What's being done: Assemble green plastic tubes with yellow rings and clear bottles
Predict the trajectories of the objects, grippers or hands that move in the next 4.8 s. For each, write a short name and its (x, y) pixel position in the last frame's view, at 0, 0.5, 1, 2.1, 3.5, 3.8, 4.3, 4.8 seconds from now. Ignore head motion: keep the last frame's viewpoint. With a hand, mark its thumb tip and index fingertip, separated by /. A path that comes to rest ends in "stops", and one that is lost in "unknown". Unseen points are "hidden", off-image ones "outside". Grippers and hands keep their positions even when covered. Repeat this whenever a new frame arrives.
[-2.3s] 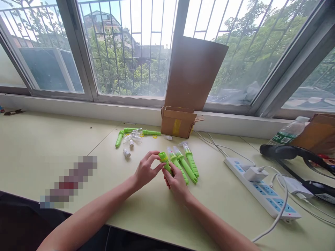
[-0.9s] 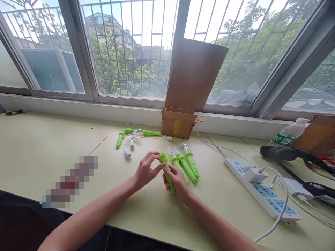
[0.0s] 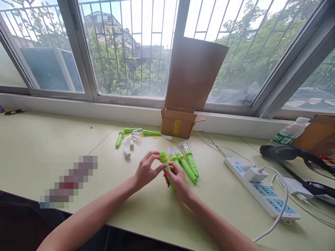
left hand: (164, 165)/(161, 161) (163, 164)/(162, 161) (164, 164)/(163, 162) (165, 165)/(163, 162) (164, 166)/(163, 162) (165, 165)/(163, 161) (156, 153)/(157, 154) (159, 155)/(158, 156)
right hand: (164, 167)/(165, 169) (165, 167)/(164, 170) (165, 167)/(164, 172) (167, 166)/(165, 170) (168, 166)/(167, 174) (169, 164)/(167, 171) stops

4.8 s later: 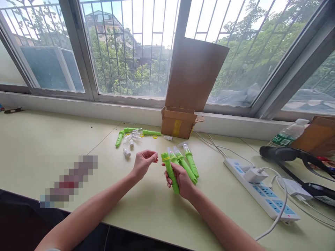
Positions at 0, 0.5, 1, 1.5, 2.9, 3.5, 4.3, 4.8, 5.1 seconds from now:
green plastic tube with yellow ring: (170, 173) (171, 173) (171, 173) (171, 173) (170, 174) (169, 173) (165, 167) stops
small clear bottle with white cap: (127, 153) (127, 153) (127, 153) (127, 153) hidden (142, 145) (151, 150) (153, 152) (155, 152)
left hand: (159, 155)/(158, 156) (156, 152)/(154, 152) (155, 151)/(153, 152) (148, 146)/(152, 146) (140, 151)/(135, 147) (143, 149)/(144, 142) (155, 150)/(150, 144) (158, 154)/(154, 150) (158, 155)/(157, 150)
right hand: (170, 163)/(163, 163) (170, 163)/(163, 164) (170, 163)/(162, 164) (170, 163)/(163, 164) (169, 164)/(163, 166) (168, 164)/(165, 170) (163, 170)/(162, 161) stops

